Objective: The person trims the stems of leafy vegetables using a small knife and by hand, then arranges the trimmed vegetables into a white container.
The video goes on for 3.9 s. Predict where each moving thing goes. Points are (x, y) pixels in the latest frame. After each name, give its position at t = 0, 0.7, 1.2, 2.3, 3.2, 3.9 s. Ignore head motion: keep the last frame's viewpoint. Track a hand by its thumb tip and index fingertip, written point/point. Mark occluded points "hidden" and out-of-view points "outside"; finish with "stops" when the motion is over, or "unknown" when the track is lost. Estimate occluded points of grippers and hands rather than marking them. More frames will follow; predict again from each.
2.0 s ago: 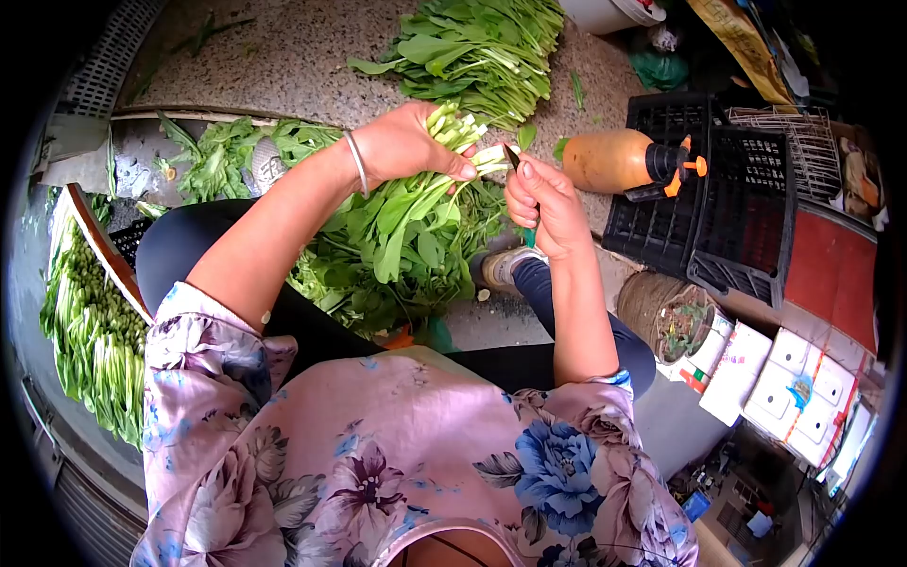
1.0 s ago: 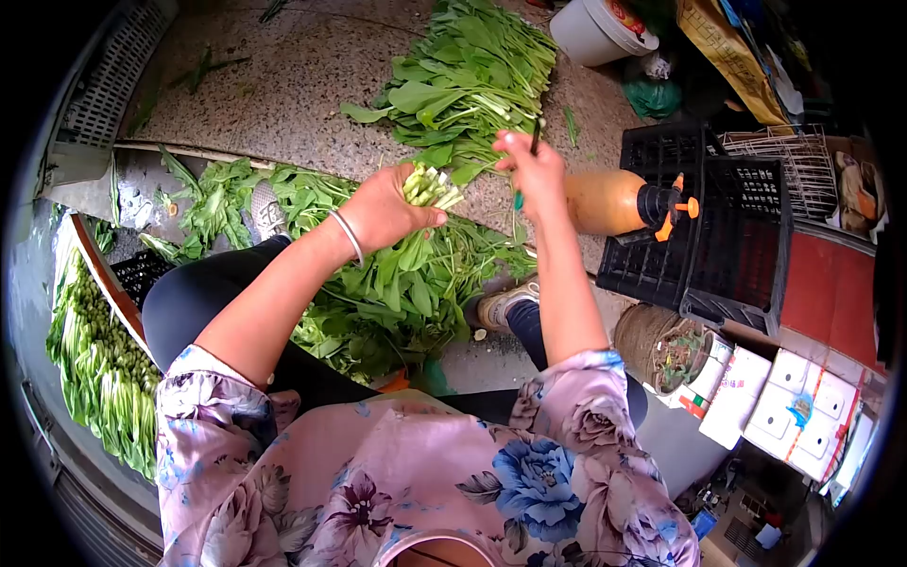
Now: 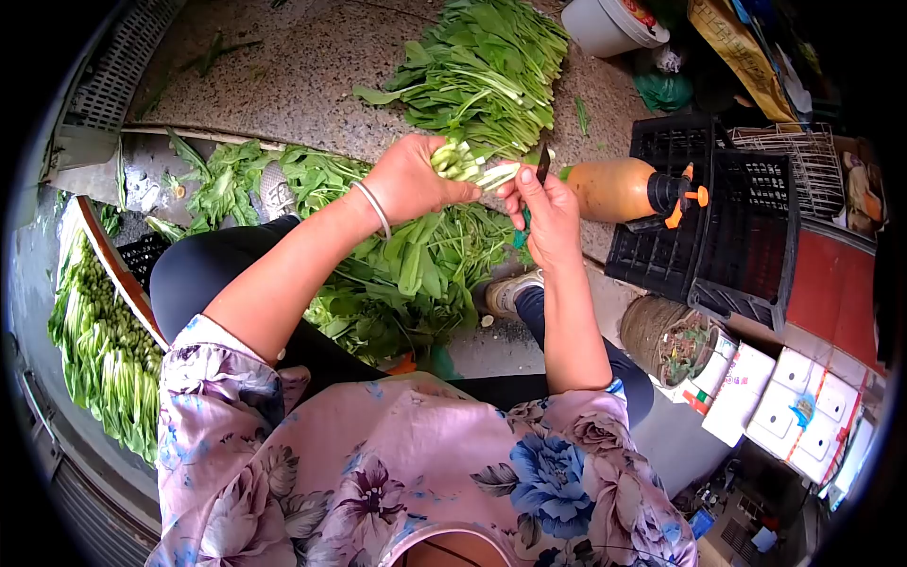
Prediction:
small knife with green handle: (540, 173) (505, 196) (506, 195) (484, 210) (500, 201) (524, 112)
large bunch of leafy greens: (432, 210) (400, 218) (389, 215) (402, 225) (397, 201) (409, 205)
left hand: (475, 193)/(464, 176) (454, 206)/(447, 190) (436, 207)/(431, 189) (459, 195)/(460, 180) (437, 183)/(427, 167) (448, 187)/(442, 179)
right hand: (521, 172)/(504, 166) (490, 190)/(475, 197) (480, 199)/(479, 201) (487, 187)/(464, 183) (481, 180)/(481, 182) (512, 78)/(516, 85)

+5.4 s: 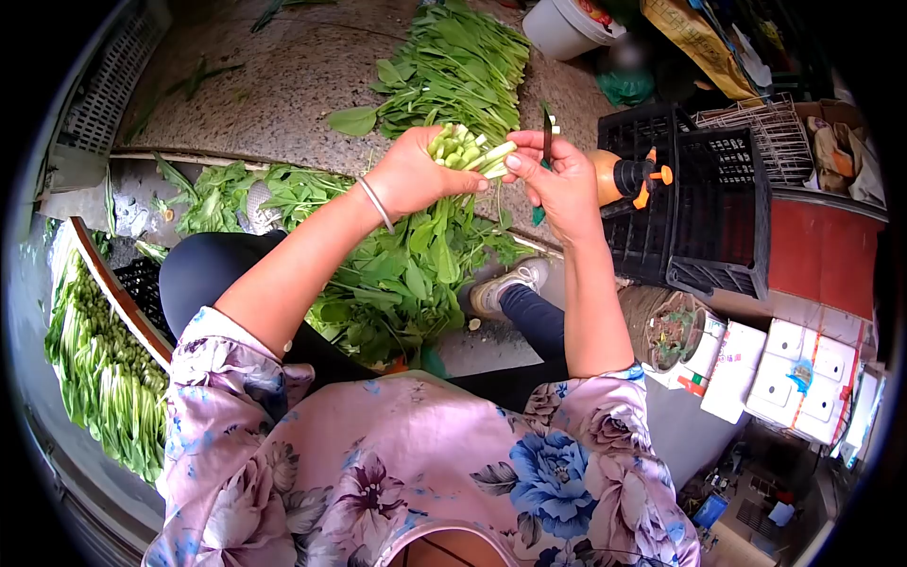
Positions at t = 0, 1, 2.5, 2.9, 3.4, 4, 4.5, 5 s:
small knife with green handle: (546, 156) (509, 203) (522, 219) (531, 222) (504, 194) (508, 107) (500, 131) (489, 178)
large bunch of leafy greens: (446, 201) (436, 214) (369, 172) (396, 193) (422, 224) (422, 198) (431, 165) (435, 170)
left hand: (488, 188)/(485, 162) (474, 205)/(471, 183) (407, 136)/(398, 127) (424, 190)/(420, 168) (453, 225)/(453, 198) (455, 202)/(447, 185) (441, 154)/(437, 138) (461, 175)/(460, 150)
right hand: (511, 160)/(512, 140) (514, 202)/(507, 215) (493, 221)/(496, 213) (500, 224)/(505, 215) (462, 200)/(469, 192) (497, 104)/(504, 101) (471, 138)/(468, 134) (491, 145)/(467, 136)

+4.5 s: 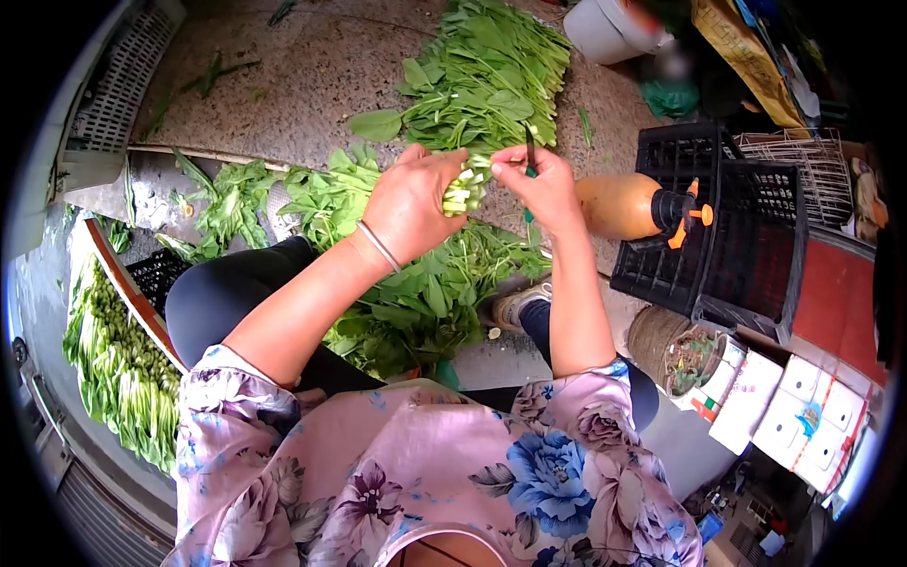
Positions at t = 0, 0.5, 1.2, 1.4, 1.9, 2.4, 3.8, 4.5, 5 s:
small knife with green handle: (531, 162) (515, 220) (536, 149) (537, 146) (524, 212) (481, 236) (533, 226) (566, 139) (556, 196)
large bunch of leafy greens: (451, 206) (456, 209) (450, 209) (452, 215) (461, 228) (444, 224) (425, 205) (437, 208) (456, 224)
leafy green stalk: hidden hidden hidden hidden hidden hidden hidden (472, 91) (480, 190)
left hand: (463, 193)/(459, 175) (483, 217)/(484, 186) (479, 209)/(477, 181) (474, 217)/(470, 192) (464, 233)/(465, 208) (462, 239)/(465, 211) (435, 217)/(423, 193) (444, 224)/(434, 200) (457, 234)/(458, 210)
right hand: (498, 168)/(495, 161) (519, 186)/(494, 168) (513, 141)/(520, 138) (520, 143)/(534, 140) (496, 209)/(493, 201) (495, 197)/(462, 188) (521, 193)/(519, 195) (547, 118)/(551, 118) (528, 187)/(531, 183)

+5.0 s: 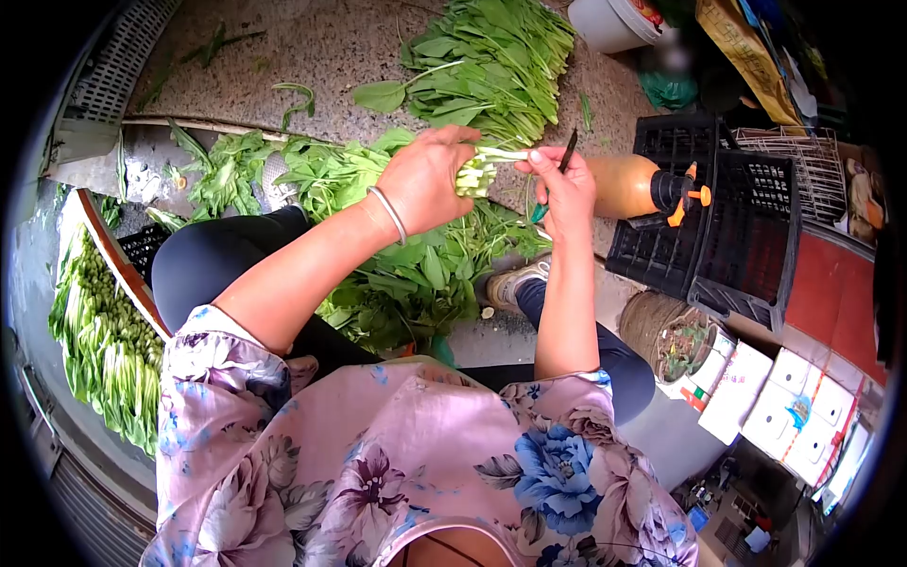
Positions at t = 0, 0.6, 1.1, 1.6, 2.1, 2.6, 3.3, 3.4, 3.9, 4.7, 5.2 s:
small knife with green handle: (563, 164) (507, 222) (514, 210) (540, 108) (533, 180) (553, 178) (517, 173) (504, 198) (486, 156) (598, 138) (538, 172)
large bunch of leafy greens: (465, 184) (467, 199) (452, 192) (441, 190) (442, 197) (447, 206) (422, 218) (424, 213) (427, 237) (495, 186) (31, 343)
left hand: (465, 194)/(467, 170) (471, 213)/(463, 189) (455, 210)/(456, 188) (460, 188)/(459, 166) (475, 187)/(472, 161) (483, 189)/(486, 163) (474, 196)/(484, 168) (465, 201)/(466, 170) (484, 221)/(502, 149) (496, 202)/(499, 131) (45, 295)/(35, 267)
right hand: (536, 154)/(538, 151) (513, 194)/(494, 190) (490, 196)/(503, 201) (520, 102)/(524, 105) (507, 177)/(514, 177) (525, 164)/(518, 159) (492, 156)/(480, 154) (503, 145)/(486, 148) (445, 143)/(456, 135) (532, 92)/(545, 101) (510, 155)/(498, 142)

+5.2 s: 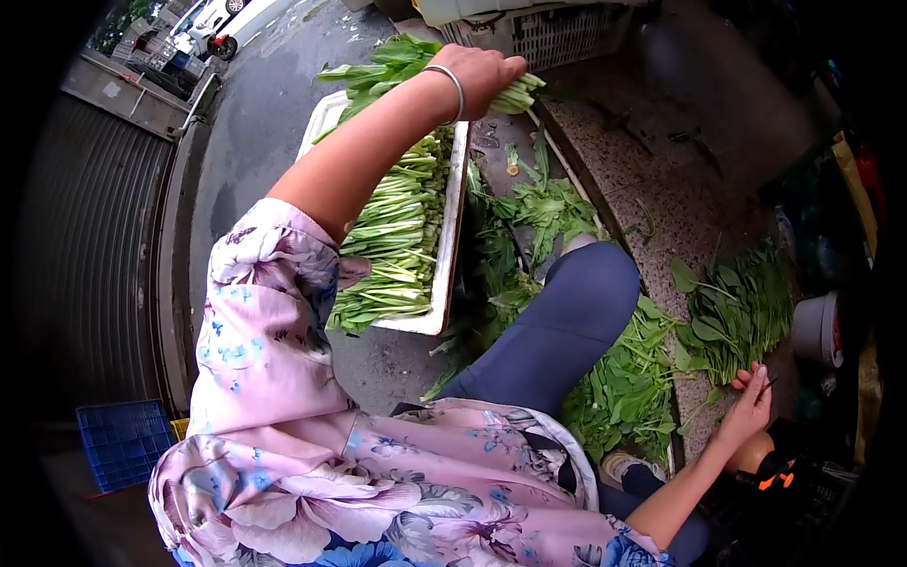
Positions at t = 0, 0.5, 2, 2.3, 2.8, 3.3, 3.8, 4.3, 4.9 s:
small knife with green handle: (762, 388) (746, 389) (668, 419) (746, 387) (753, 375) (745, 373) (744, 392) (746, 406) (732, 401)
large bunch of leafy greens: (418, 74) (394, 110) hidden hidden hidden hidden hidden hidden hidden
small bunch of leafy greens: hidden hidden hidden hidden hidden hidden (742, 354) (744, 343) (723, 368)
left hand: (484, 91)/(506, 73) (391, 147)/(414, 119) outside (756, 526)/(738, 535) (737, 373)/(739, 363) (724, 363)/(727, 355) (700, 366)/(701, 356) (705, 363)/(708, 355) (735, 375)/(731, 374)
right hand: (762, 371)/(755, 362) (743, 370)/(736, 369) (670, 410)/(658, 412) (748, 384)/(756, 387) (743, 360)/(739, 357) (756, 348)/(753, 347) (743, 385)/(746, 385) (745, 388)/(747, 387) (749, 391)/(740, 373)

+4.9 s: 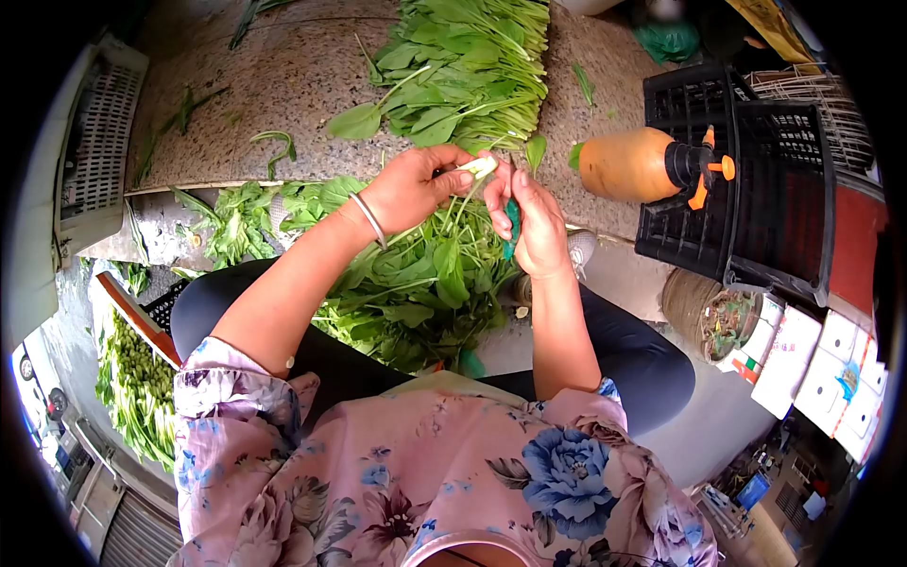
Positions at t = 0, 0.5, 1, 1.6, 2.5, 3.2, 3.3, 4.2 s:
small knife with green handle: (512, 206) (515, 234) (532, 144) (518, 177) (548, 120) (534, 170) (535, 168) (492, 195)
small bunch of leafy greens: (456, 184) (458, 195) (434, 178) (446, 168) (435, 178) (434, 179) (437, 182) (429, 159)
left hand: (474, 180)/(476, 174) (468, 190)/(473, 192) (448, 197)/(439, 183) (470, 179)/(455, 167) (448, 190)/(443, 194) (438, 192)/(427, 186) (440, 196)/(431, 189) (469, 156)/(466, 169)
right hand: (520, 173)/(489, 157) (505, 188)/(480, 172) (532, 91)/(537, 106) (501, 146)/(497, 149) (531, 110)/(532, 106) (514, 157)/(509, 155) (505, 174)/(500, 172) (495, 159)/(467, 146)

